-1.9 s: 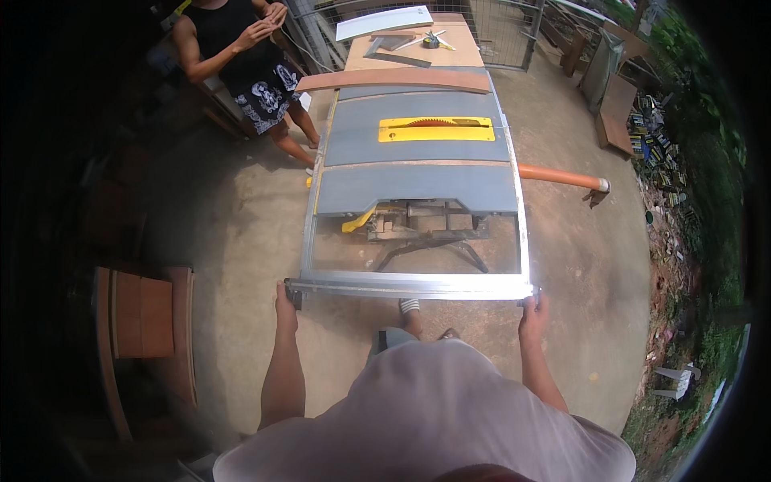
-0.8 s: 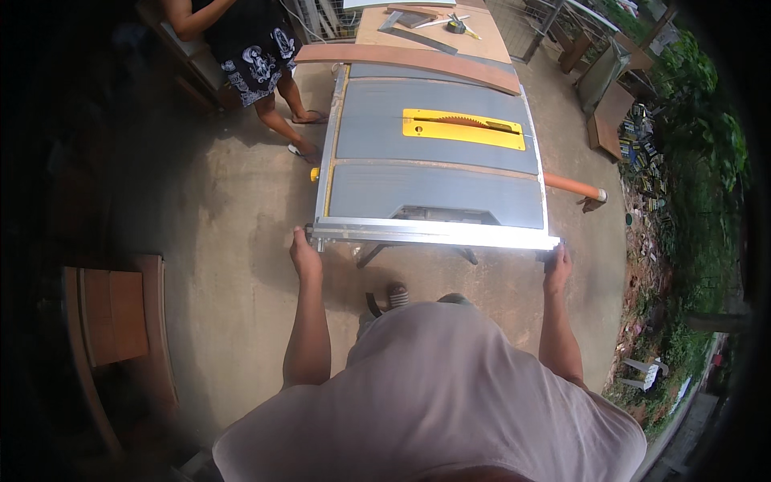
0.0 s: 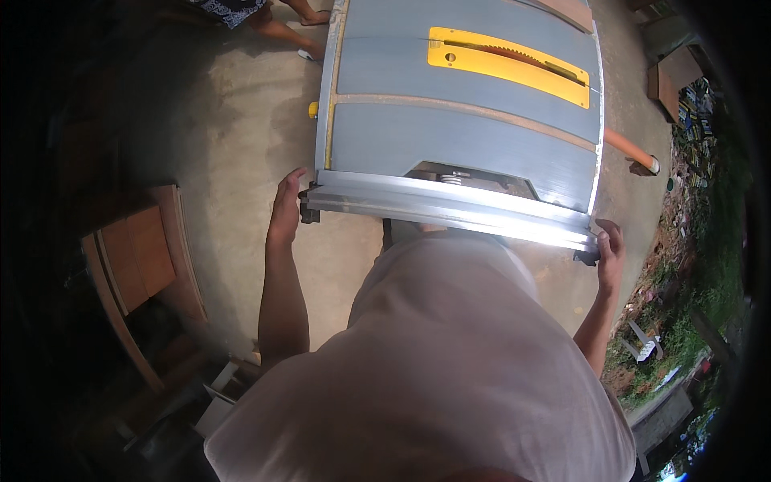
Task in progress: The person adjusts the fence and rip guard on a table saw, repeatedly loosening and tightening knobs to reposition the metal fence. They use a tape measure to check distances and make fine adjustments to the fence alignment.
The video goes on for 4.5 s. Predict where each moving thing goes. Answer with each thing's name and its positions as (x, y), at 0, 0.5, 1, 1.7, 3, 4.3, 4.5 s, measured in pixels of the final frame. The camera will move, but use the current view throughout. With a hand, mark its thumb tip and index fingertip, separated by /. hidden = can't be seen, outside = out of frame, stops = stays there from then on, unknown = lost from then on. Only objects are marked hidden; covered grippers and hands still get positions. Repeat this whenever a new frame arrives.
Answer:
aluminum rip fence: (452, 210) (452, 200) (456, 195) (462, 207) (456, 198) (454, 196) (448, 190)
left hand: (296, 175)/(311, 174) (303, 157)/(319, 154) (316, 165)/(323, 166) (309, 170)/(324, 170) (308, 174)/(319, 184) (301, 188)/(306, 187) (303, 185)/(307, 187)
right hand: (604, 231)/(600, 221) (479, 212)/(497, 188) (481, 222)/(494, 186) (596, 184)/(601, 182) (600, 227)/(587, 224) (492, 195)/(500, 188) (511, 181)/(517, 173)

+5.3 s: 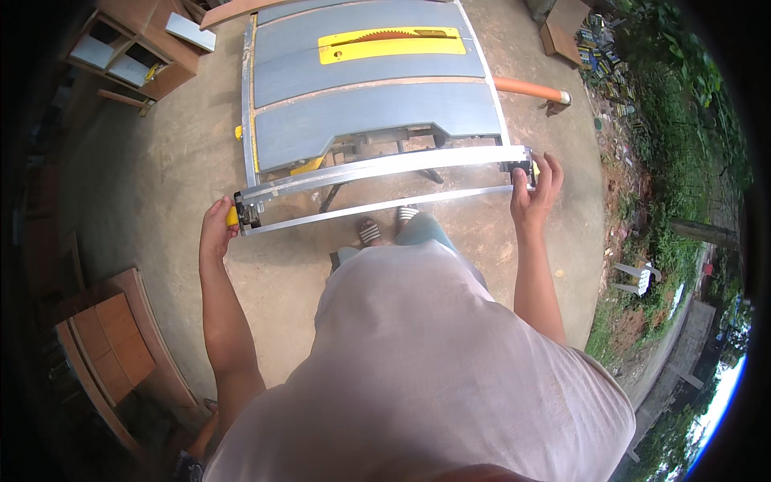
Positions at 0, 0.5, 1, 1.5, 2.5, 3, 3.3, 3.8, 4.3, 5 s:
aluminum rip fence: (383, 181) (387, 174) (379, 165) (377, 140) (372, 137) (369, 137) (368, 132) (376, 129) (390, 129) (375, 144)
left hand: (227, 196)/(236, 205) (229, 188)/(242, 195) (231, 189)/(231, 205) (228, 179)/(227, 190) (229, 172)/(229, 182) (228, 173)/(230, 183) (229, 166)/(231, 178) (217, 174)/(232, 175) (220, 180)/(247, 176) (230, 201)/(252, 192)
right hand: (517, 169)/(533, 156) (536, 151)/(527, 155) (540, 148)/(536, 154) (534, 139)/(531, 145) (536, 130)/(529, 131) (538, 126)/(531, 130) (538, 120)/(531, 127) (542, 130)/(530, 135) (534, 131)/(512, 129) (538, 154)/(520, 149)

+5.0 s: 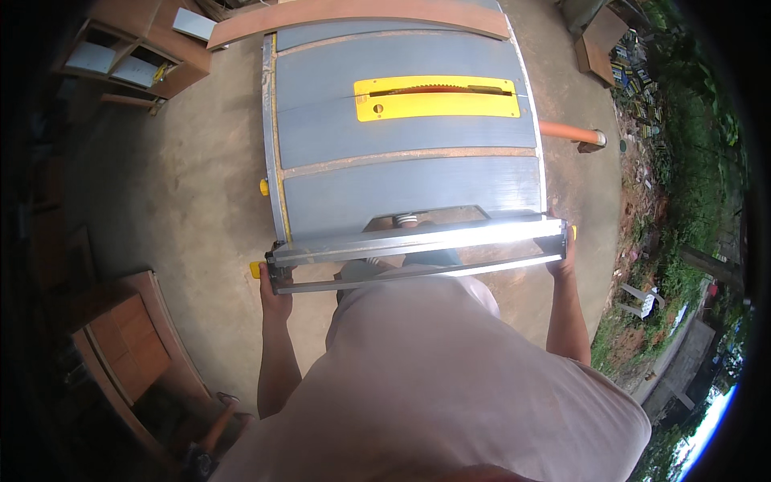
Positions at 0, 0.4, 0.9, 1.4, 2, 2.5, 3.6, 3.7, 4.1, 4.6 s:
aluminum rip fence: (419, 248) (405, 223) (411, 218) (403, 239) stops
long reddish wood strip: (361, 12) (361, 12) (361, 12) (361, 12) (361, 12) (361, 12) (333, 1) outside outside outside
round yellow adjustment knob: (264, 187) (264, 187) (264, 187) (264, 187) (264, 187) (264, 187) (284, 190) (285, 191) hidden hidden
left hand: (260, 264)/(281, 251) (266, 232)/(290, 225) (286, 227)/(309, 230) (231, 239)/(229, 224) (159, 232)/(162, 230) (140, 189)/(142, 186) (303, 34)/(325, 5) stops
right hand: (569, 226)/(552, 213) (583, 209)/(564, 204) (592, 216)/(577, 193) (416, 311)/(431, 312) (352, 239)/(360, 236) (357, 246)/(361, 232) (295, 195)/(295, 213) (295, 194)/(295, 214) (288, 187)/(291, 192) (284, 187)/(287, 186)

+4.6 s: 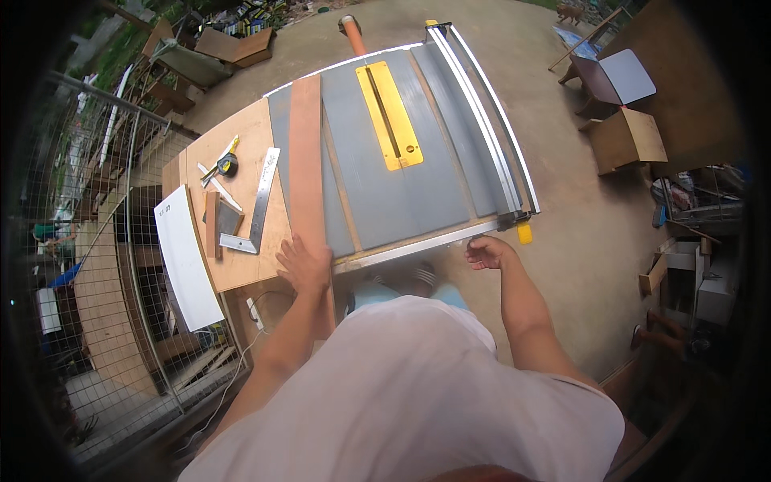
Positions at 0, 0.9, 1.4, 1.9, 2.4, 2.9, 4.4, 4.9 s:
aluminum rip fence: (488, 120) (464, 116) (458, 117) (459, 119) (464, 126) stops
long reddish wood strip: (306, 199) (296, 201) (299, 202) (300, 202) (296, 197) (272, 203) (289, 169) (289, 169)
tape measure: (227, 165) (227, 165) (227, 165) (227, 165) (227, 165) (227, 165) (347, 178) (361, 185)
left hand: (326, 251)/(293, 238) (327, 245)/(291, 239) (329, 243)/(293, 237) (331, 243)/(293, 237) (327, 242)/(293, 226) (300, 254)/(272, 238) (333, 168)/(348, 165) (367, 183)/(349, 180)

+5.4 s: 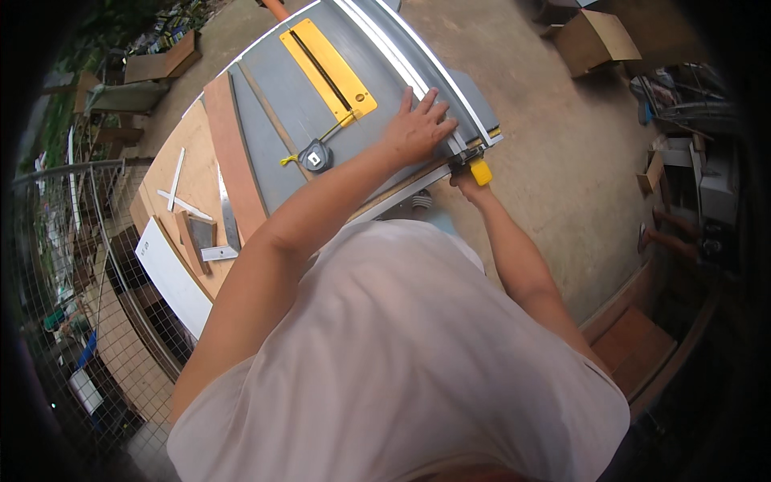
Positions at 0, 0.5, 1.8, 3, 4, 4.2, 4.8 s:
aluminum rip fence: (419, 66) (412, 52) (405, 55) (415, 59) (400, 58) (414, 56) (409, 56)
left hand: (432, 140)/(449, 121) (454, 126)/(452, 128) (436, 135)/(437, 135) (440, 131)/(440, 131) (420, 138)/(436, 112) (308, 172)/(273, 149) (319, 176)/(289, 153)
right hand: (451, 183)/(452, 175) (451, 184)/(457, 183) (453, 187)/(456, 186) (452, 181)/(457, 177) (451, 181)/(458, 169) (454, 181)/(460, 176) (470, 176)/(470, 176)

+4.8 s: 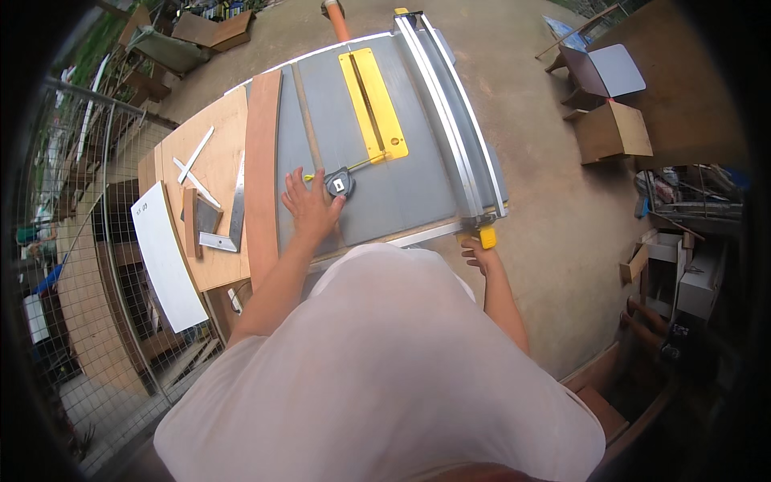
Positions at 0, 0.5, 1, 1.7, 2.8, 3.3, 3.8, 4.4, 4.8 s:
aluminum rip fence: (455, 116) (452, 112) (436, 116) (438, 122) stops
tape measure: (339, 183) (332, 178) (314, 191) (313, 198) stops
left hand: (339, 200)/(318, 169) (353, 188)/(350, 161) (335, 197)/(325, 169) (442, 165)/(437, 173) (441, 174)/(419, 151) (450, 156)/(437, 156) (434, 155)/(425, 153) (441, 173)/(428, 163) (434, 180)/(434, 159)
right hand: (471, 238)/(471, 237) (503, 205)/(503, 208) (448, 228)/(449, 229) (445, 228)/(446, 231) (461, 232)/(467, 223) (456, 238)/(463, 232) (454, 237)/(460, 232) (448, 236)/(455, 228) (446, 240)/(448, 238)

